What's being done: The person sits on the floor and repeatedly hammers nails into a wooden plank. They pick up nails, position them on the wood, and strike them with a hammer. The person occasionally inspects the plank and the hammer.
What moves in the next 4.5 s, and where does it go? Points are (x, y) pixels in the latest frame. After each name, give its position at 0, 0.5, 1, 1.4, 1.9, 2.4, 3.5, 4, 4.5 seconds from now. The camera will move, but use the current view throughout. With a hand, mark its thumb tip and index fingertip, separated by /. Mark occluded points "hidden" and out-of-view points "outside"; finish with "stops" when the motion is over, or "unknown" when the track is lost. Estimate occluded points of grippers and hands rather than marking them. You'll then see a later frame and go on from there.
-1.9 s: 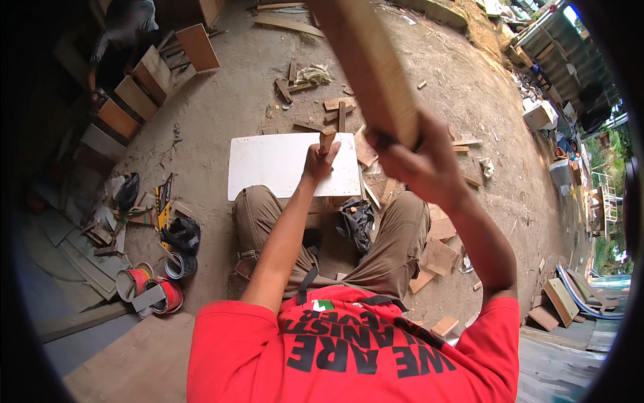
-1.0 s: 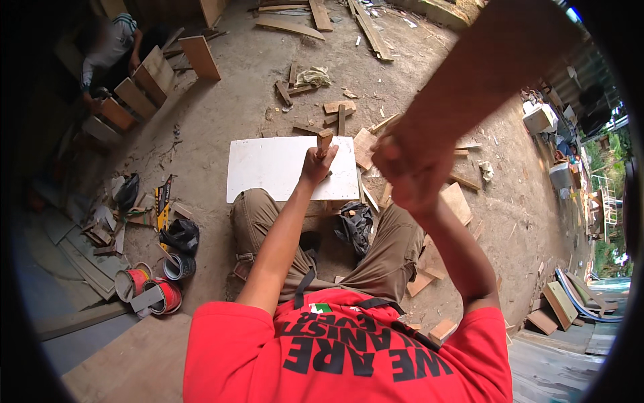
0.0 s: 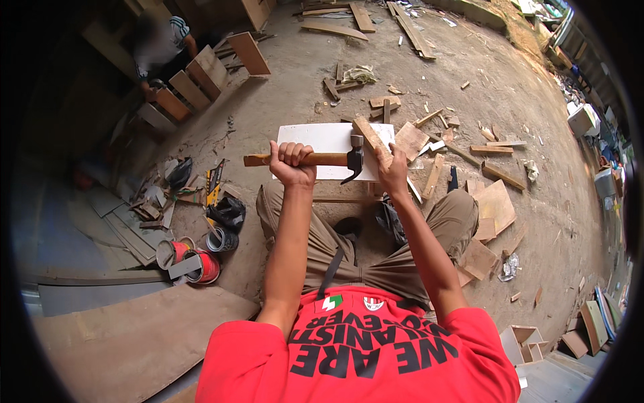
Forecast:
claw hammer with wooden handle: (307, 159) (363, 208) (405, 184) (433, 162) (454, 148) (431, 129) (394, 124) (420, 130) (429, 119)
thick wooden block: (373, 143) (386, 156) stops
left hand: (272, 143)/(282, 162) (351, 179)/(356, 196) (345, 171)/(354, 191) (328, 79)/(337, 99) (442, 103)/(436, 112) (428, 127)/(435, 147) (362, 73)/(394, 76) (376, 72)/(399, 77) (375, 83)/(384, 86)
right hand: (376, 153)/(389, 146) (353, 219)/(381, 187) (388, 186)/(417, 155) (492, 155)/(481, 140) (512, 97)/(473, 83) (460, 118)/(449, 125) (398, 149)/(403, 154) (408, 140)/(411, 157) (415, 134)/(416, 155)

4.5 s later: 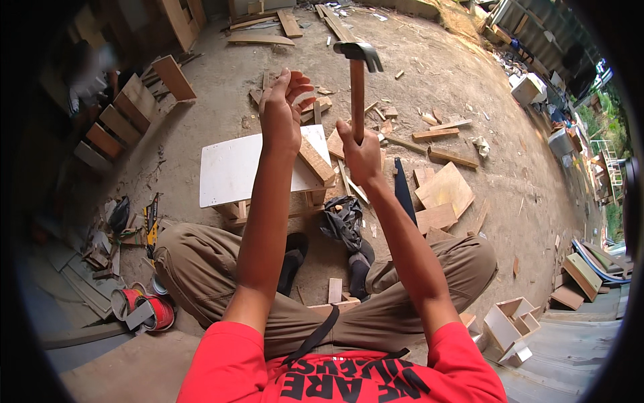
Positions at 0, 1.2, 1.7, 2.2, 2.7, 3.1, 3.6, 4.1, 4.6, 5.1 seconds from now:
claw hammer with wooden handle: (358, 106) (370, 142) (351, 142) (321, 149) (324, 135) (347, 128) (348, 119) (347, 118) (345, 120) (269, 145)
left hand: (285, 73)/(298, 74) (294, 91)/(297, 95) (306, 79)/(307, 72) (288, 85)/(297, 110) (272, 68)/(294, 95) (327, 83)/(328, 102) (311, 72)/(323, 67) (350, 113)/(343, 85) (349, 129)/(352, 101) (269, 122)/(262, 109)
right hand: (344, 125)/(349, 149) (362, 120)/(359, 138) (359, 118)/(349, 153) (322, 133)/(327, 170) (322, 138)/(329, 159) (337, 136)/(357, 145) (337, 120)/(345, 134) (335, 139)/(342, 130) (327, 157)/(348, 144) (316, 180)/(331, 167)

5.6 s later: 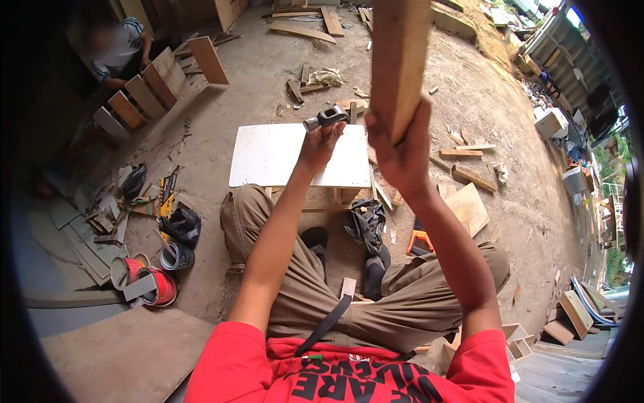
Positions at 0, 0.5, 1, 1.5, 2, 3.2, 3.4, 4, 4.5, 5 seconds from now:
claw hammer with wooden handle: (326, 131) (332, 139) (329, 137) (347, 139) (355, 140) (347, 168) (353, 166) (344, 118) (366, 114) (358, 136)
thick wooden block: (399, 65) (354, 95) (362, 116) (359, 98) (472, 60) (404, 117) (401, 120) (418, 139) (424, 143) (409, 168)
left hand: (343, 127)/(347, 128) (353, 132)/(355, 124) (347, 128)/(338, 148) (359, 132)/(352, 147) (365, 138)/(359, 147) (369, 162)/(366, 164) (368, 157)/(355, 164) (354, 130)/(363, 127) (326, 65)/(370, 85) (345, 98)/(366, 125)
right hand: (370, 117)/(400, 97) (370, 143)/(382, 124) (383, 147)/(376, 142) (385, 141)/(404, 128) (410, 103)/(424, 105) (386, 167)/(388, 147) (387, 166)/(390, 150) (389, 164)/(386, 161) (395, 159)/(396, 157) (395, 178)/(394, 179)

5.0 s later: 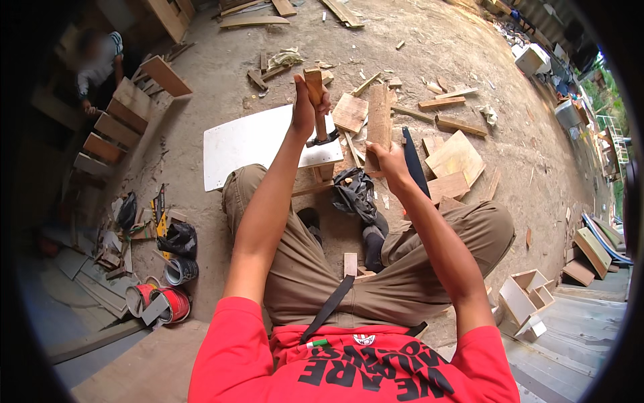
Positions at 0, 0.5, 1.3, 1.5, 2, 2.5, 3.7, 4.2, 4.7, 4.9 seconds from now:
claw hammer with wooden handle: (318, 109) (325, 104) (334, 108) (331, 107) (293, 93) (262, 115) (243, 149) (249, 153) (257, 146) (258, 149)
thick wooden block: (378, 129) (392, 98) (372, 92) (434, 53) (387, 81) (340, 79) (311, 117) (319, 110) (313, 119) (319, 117)
left hand: (293, 74)/(324, 95) (334, 84)/(338, 98) (356, 105)/(340, 116) (352, 102)/(340, 116) (307, 74)/(308, 101) (265, 91)/(281, 122) (228, 130)/(243, 151) (203, 135)/(222, 147) (229, 132)/(244, 131) (226, 138)/(241, 137)
right hand: (371, 143)/(371, 144) (382, 119)/(390, 116) (389, 118)/(397, 100) (414, 81)/(427, 71) (373, 105)/(385, 100) (329, 114)/(350, 101) (300, 157)/(318, 130) (311, 152)/(333, 122) (306, 148)/(321, 133) (312, 138)/(319, 130)

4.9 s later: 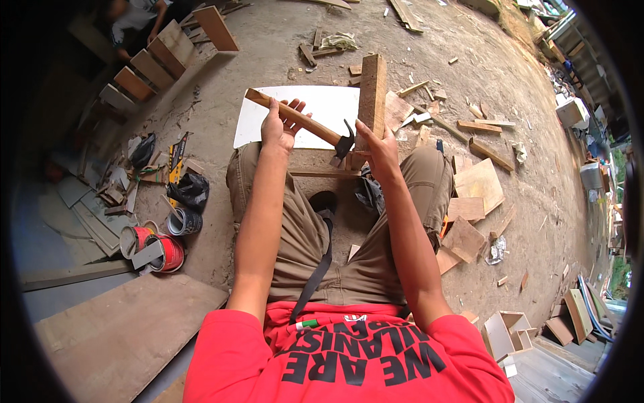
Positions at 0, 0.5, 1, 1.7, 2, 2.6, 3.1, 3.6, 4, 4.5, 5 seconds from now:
claw hammer with wooden handle: (300, 120) (298, 120) (300, 113) (303, 112) (344, 118) (359, 144) (385, 135) (385, 123) (382, 131) (379, 122) (354, 99)
thick wooden block: (370, 106) (369, 104) (377, 109) (371, 107) (370, 108) (413, 116) (447, 131) (426, 129) (400, 149) (401, 143) (449, 124)
left hand: (271, 100)/(286, 103) (264, 112)/(278, 111) (292, 100)/(303, 104) (283, 98)/(305, 101) (342, 112)/(345, 123) (368, 150)/(370, 153) (349, 139)/(351, 133) (355, 87)/(359, 111) (356, 96)/(356, 114) (341, 90)/(345, 110) (300, 93)/(316, 107)
right hand: (360, 124)/(365, 118) (353, 129)/(362, 119) (357, 130)/(370, 119) (358, 131)/(365, 122) (351, 133)/(363, 123) (385, 119)/(399, 120) (414, 123)/(430, 131) (399, 160)/(424, 149) (397, 177)/(421, 158) (392, 177)/(414, 159) (411, 155)/(434, 151)

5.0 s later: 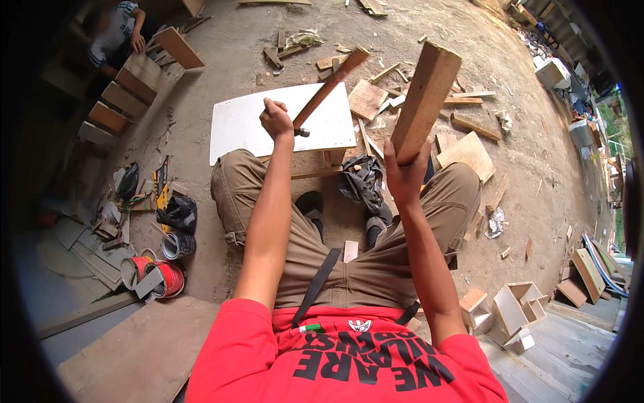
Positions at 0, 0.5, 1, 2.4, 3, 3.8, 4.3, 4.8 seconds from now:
claw hammer with wooden handle: (322, 94) (279, 85) (286, 88) (329, 134) (303, 149) (308, 90) (305, 81) (326, 68)
thick wooden block: (423, 104) (334, 118) (345, 116) (345, 125) (346, 109) (378, 80) (354, 11) (359, 17)
left hand: (267, 97)/(285, 109) (251, 118)/(264, 120) (265, 124)/(276, 128) (345, 141)/(338, 140) (284, 117)/(301, 134) (335, 81)/(320, 93) (331, 72)/(330, 69) (347, 61)/(346, 61)
right hand: (387, 143)/(411, 134) (329, 139)/(355, 130) (340, 125)/(358, 114) (389, 114)/(352, 119) (339, 138)/(361, 133) (365, 142)/(380, 120) (344, 81)/(362, 69) (358, 46)/(362, 52)

